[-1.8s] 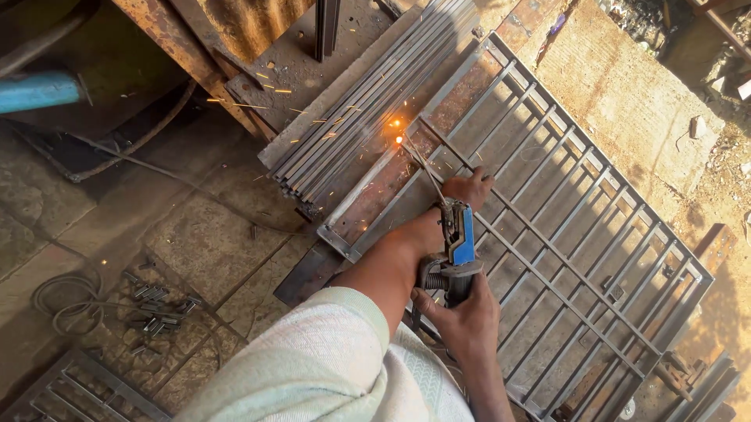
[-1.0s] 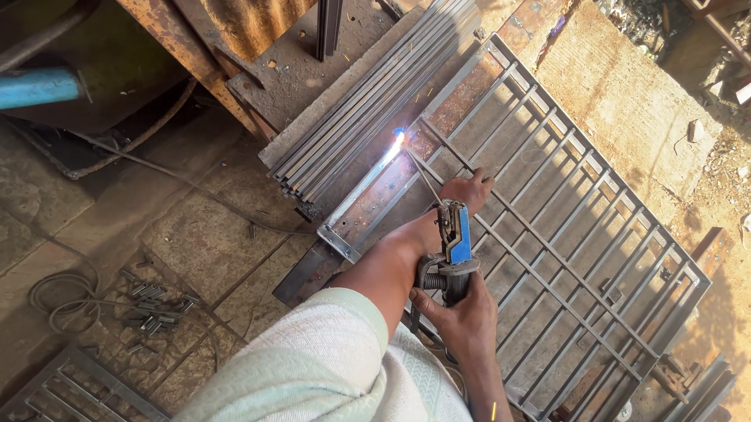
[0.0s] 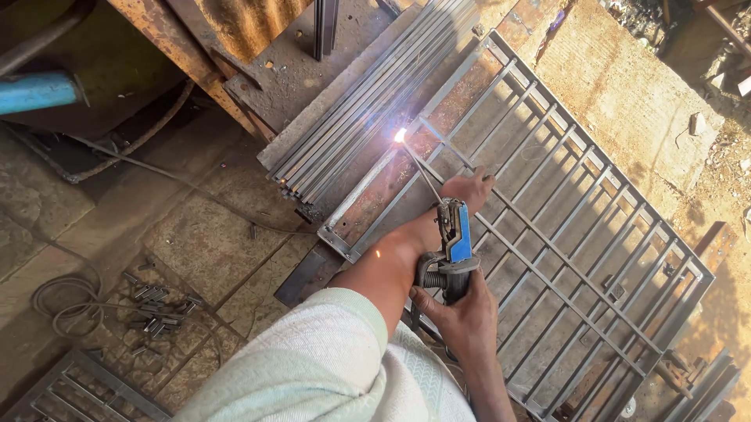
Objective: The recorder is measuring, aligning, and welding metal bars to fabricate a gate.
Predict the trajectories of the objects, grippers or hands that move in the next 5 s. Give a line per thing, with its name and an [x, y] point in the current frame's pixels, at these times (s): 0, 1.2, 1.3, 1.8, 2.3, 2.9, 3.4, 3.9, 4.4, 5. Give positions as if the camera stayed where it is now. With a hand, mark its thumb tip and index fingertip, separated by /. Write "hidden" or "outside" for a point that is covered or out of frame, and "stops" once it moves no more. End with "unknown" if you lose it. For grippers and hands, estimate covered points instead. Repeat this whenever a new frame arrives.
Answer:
blue and black welding electrode holder with rod: [455, 251] [545, 396] [549, 392] [549, 382] [548, 373] [550, 373] [549, 373] [548, 371] [548, 377] [540, 396]
left hand: [481, 191]/[487, 184] [488, 229]/[500, 202] [487, 237]/[505, 207] [485, 237]/[494, 215] [486, 240]/[495, 222] [483, 238]/[494, 223] [483, 233]/[492, 222] [483, 237]/[492, 222] [485, 237]/[493, 220] [489, 234]/[512, 196]
right hand: [411, 291]/[449, 266] [508, 389]/[529, 392] [511, 387]/[533, 390] [518, 382]/[531, 382] [515, 376]/[528, 376] [518, 375]/[533, 372] [517, 374]/[531, 371] [516, 372]/[530, 370] [518, 376]/[531, 375] [507, 400]/[525, 394]

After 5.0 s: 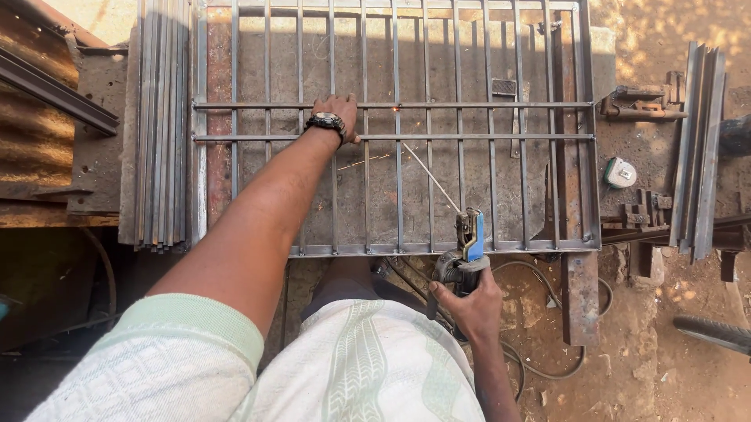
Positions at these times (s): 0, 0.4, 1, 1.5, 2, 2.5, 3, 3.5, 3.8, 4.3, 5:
blue and black welding electrode holder with rod: [471, 254] [461, 248] [462, 251] [459, 251] [456, 252] [452, 252] [474, 271] [507, 307] [547, 348] [549, 300] [480, 245]
left hand: [357, 143]/[349, 93] [358, 144]/[346, 99] [354, 141]/[345, 101] [356, 142]/[346, 98] [355, 142]/[345, 100] [355, 143]/[345, 105] [357, 145]/[344, 110] [351, 142]/[342, 96] [353, 154]/[339, 101] [340, 149]/[340, 103] [336, 145]/[339, 99]
right hand: [432, 283]/[463, 261] [424, 278]/[452, 257] [425, 278]/[453, 257] [421, 277]/[450, 255] [420, 277]/[448, 256] [418, 279]/[447, 258] [432, 290]/[464, 271] [472, 313]/[498, 299] [515, 347]/[539, 342] [522, 303]/[549, 293] [462, 250]/[511, 254]

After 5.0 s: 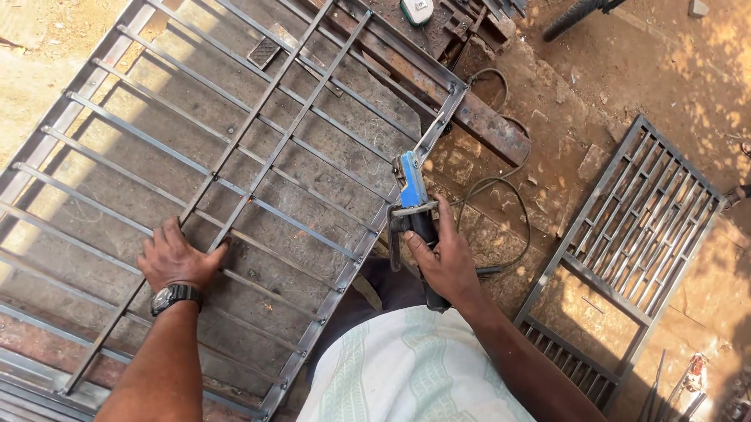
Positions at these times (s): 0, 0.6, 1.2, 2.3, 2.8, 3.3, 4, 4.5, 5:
blue and black welding electrode holder with rod: [414, 213] [419, 212] [421, 207] [422, 210] [401, 242] [406, 242] [396, 241] [398, 235] [399, 232]
right hand: [408, 235]/[440, 192] [413, 232]/[443, 196] [415, 222]/[442, 192] [412, 229]/[430, 195] [395, 267]/[422, 226] [400, 263]/[425, 227] [390, 265]/[419, 227] [392, 258]/[422, 223] [395, 255]/[424, 221]

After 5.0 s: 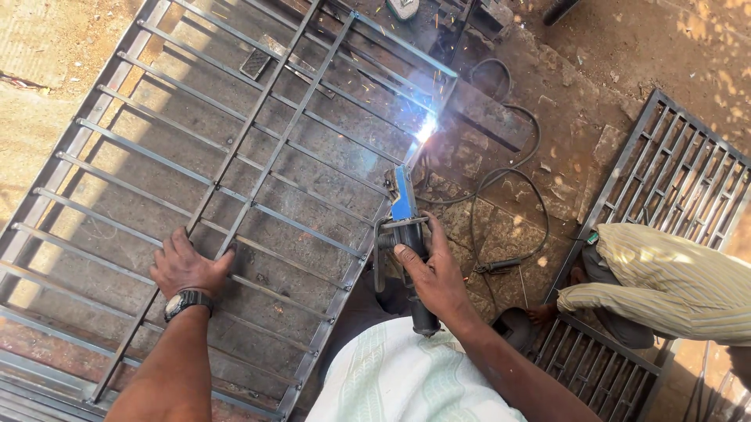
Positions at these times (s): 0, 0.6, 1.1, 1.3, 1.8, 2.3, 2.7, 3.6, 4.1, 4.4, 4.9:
blue and black welding electrode holder with rod: [404, 225] [392, 271] [391, 275] [393, 274] [393, 269] [395, 259] [395, 257] [396, 257] [361, 324] [372, 320] [380, 315]
left hand: [232, 255]/[180, 229] [229, 256]/[177, 231] [229, 256]/[177, 230] [229, 259]/[178, 233] [230, 260]/[179, 234] [232, 260]/[182, 234] [232, 260]/[182, 234] [233, 261]/[184, 236] [234, 267]/[184, 242] stops
right hand: [401, 249]/[428, 213] [392, 298]/[415, 244] [391, 305]/[416, 256] [392, 302]/[418, 255] [391, 296]/[418, 251] [392, 284]/[418, 247] [389, 279]/[411, 248] [392, 282]/[411, 247] [370, 360]/[384, 296] [378, 357]/[396, 299] [383, 348]/[403, 295]

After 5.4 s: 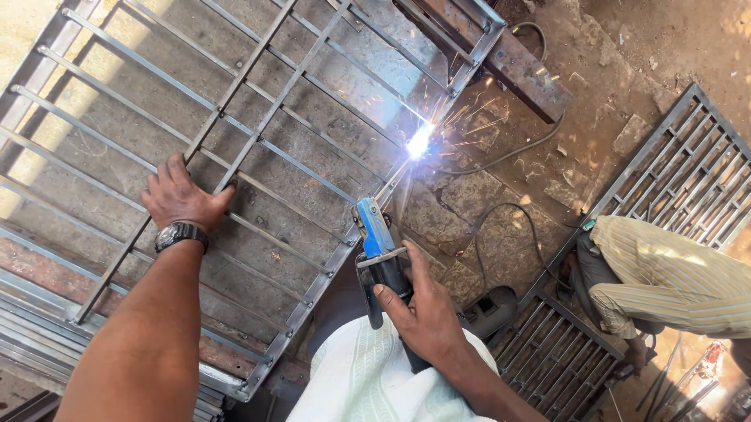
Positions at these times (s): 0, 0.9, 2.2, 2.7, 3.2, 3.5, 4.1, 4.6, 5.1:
blue and black welding electrode holder with rod: [380, 256] [382, 243] [369, 281] [373, 276] [371, 276] [373, 277] [374, 275] stops
right hand: [379, 287]/[409, 240] [381, 271]/[409, 231] [369, 318]/[395, 266] [375, 309]/[397, 262] [374, 308]/[398, 263] [375, 307]/[397, 263] [376, 304]/[397, 260] [379, 307]/[392, 258] [381, 301]/[401, 257]

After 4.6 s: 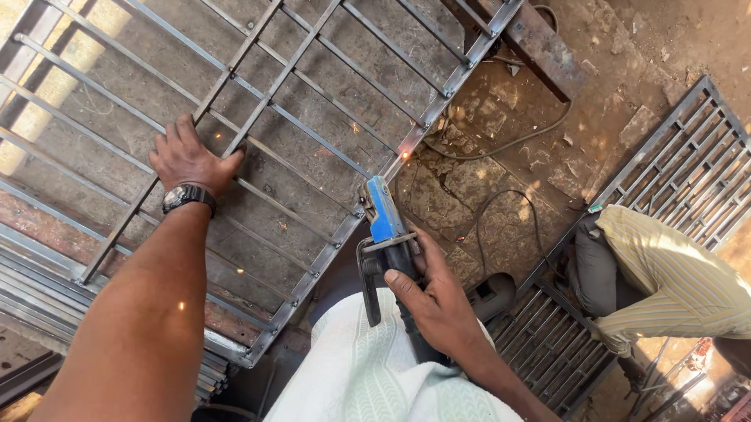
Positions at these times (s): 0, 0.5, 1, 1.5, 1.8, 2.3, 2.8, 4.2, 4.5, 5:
blue and black welding electrode holder with rod: [387, 241] [387, 238] [393, 233] [378, 250] [475, 222] outside outside outside outside outside
left hand: [239, 156]/[188, 118] [236, 157]/[187, 119] [237, 157]/[187, 119] [240, 151]/[185, 116] [242, 144]/[185, 106] [233, 133]/[177, 96] [213, 146]/[153, 120] [362, 280]/[339, 283] [361, 278]/[337, 281] [339, 275]/[317, 281]
right hand: [391, 273]/[404, 227] [392, 268]/[412, 227] [398, 265]/[410, 226] [389, 295]/[402, 227] [454, 270]/[496, 204] outside outside outside outside outside

